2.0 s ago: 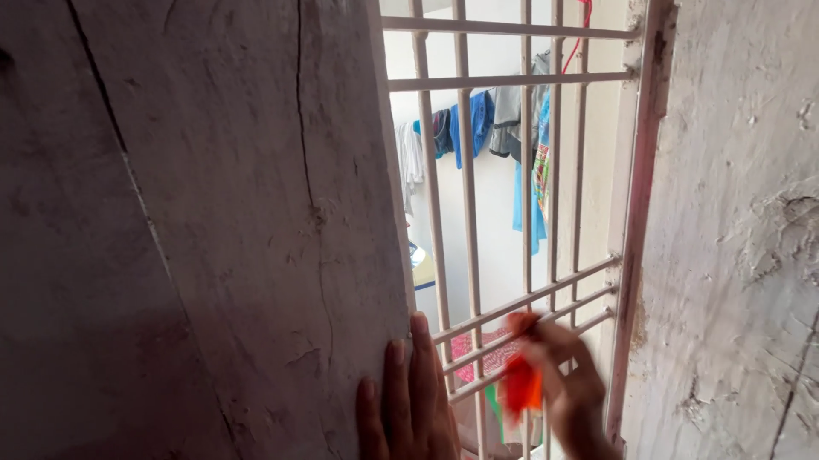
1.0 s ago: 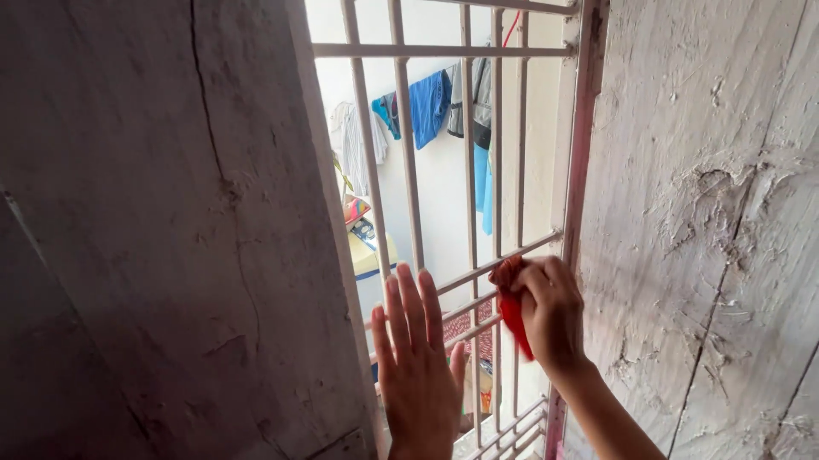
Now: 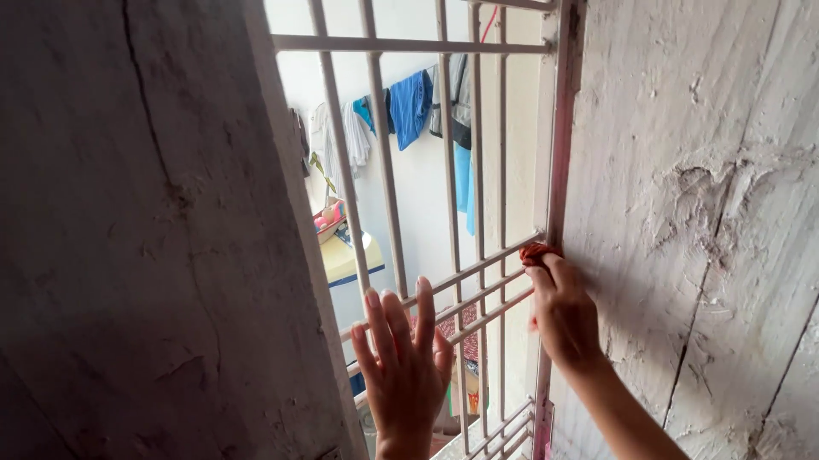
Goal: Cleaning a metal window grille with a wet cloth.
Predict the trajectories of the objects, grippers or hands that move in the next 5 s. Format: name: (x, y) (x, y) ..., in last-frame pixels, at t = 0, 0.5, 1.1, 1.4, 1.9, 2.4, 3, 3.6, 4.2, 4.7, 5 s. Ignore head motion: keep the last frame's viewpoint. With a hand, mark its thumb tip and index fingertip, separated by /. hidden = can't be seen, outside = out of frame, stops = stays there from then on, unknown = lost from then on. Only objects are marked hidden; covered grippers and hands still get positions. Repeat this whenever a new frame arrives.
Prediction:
orange-red cloth: (535, 256) (535, 257) (513, 364) (516, 433) outside outside outside outside outside outside outside
left hand: (440, 333)/(419, 286) (441, 337)/(422, 293) (432, 337)/(417, 290) (474, 407)/(462, 372) outside outside outside outside outside outside outside
right hand: (539, 289)/(533, 265) (538, 292)/(550, 234) (526, 387)/(529, 351) (555, 444)/(549, 408) outside outside outside outside outside outside outside

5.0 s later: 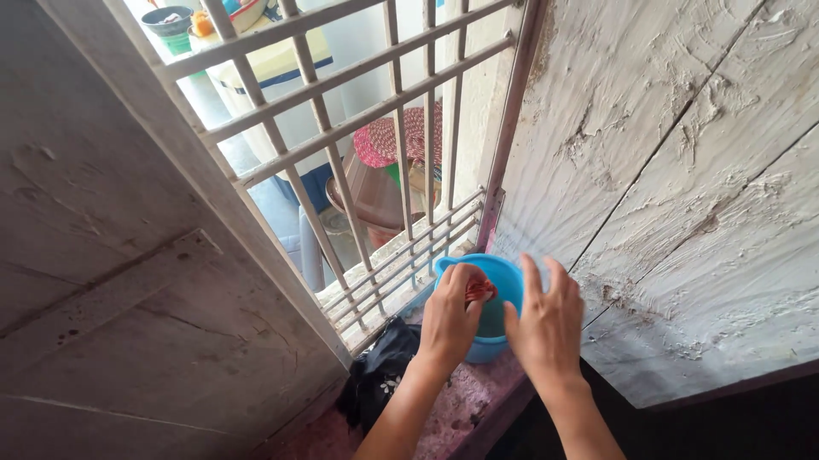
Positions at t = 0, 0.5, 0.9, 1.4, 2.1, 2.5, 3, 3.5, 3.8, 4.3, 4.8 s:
orange-red cloth: (479, 290) hidden hidden hidden hidden hidden (471, 282) (469, 279) (470, 279) (510, 272) (514, 314)
left hand: (481, 293)/(479, 276) (458, 311)/(455, 305) (458, 311)/(457, 300) (458, 307)/(457, 297) (457, 303)/(456, 292) (463, 293)/(461, 291) (457, 296)/(457, 282) (459, 292)/(460, 280) (459, 294)/(461, 280) (499, 280)/(492, 260) (484, 290)/(476, 288)
right hand: (506, 302)/(525, 258) (473, 316)/(465, 309) (464, 307)/(467, 316) (460, 298)/(463, 301) (482, 298)/(480, 298) (469, 285)/(483, 292) (476, 280)/(470, 279) (466, 274)/(482, 290) (467, 273)/(481, 284) (510, 282)/(505, 245) (516, 327)/(529, 303)

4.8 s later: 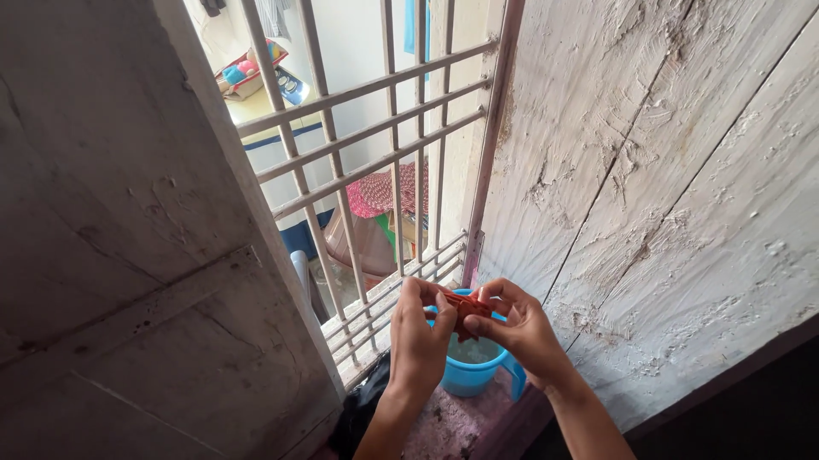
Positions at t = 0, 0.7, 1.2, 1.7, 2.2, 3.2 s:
orange-red cloth: (467, 313) (469, 290) (472, 326) (480, 316) (475, 313) hidden
left hand: (445, 295)/(439, 294) (459, 292)/(449, 283) (465, 320)/(452, 316) (450, 322)/(444, 300) (398, 272)/(408, 271) (347, 136)/(344, 122)
right hand: (469, 322)/(479, 305) (486, 302)/(503, 296) (490, 277)/(506, 280) (500, 262)/(514, 264) (492, 278)/(482, 290) unknown

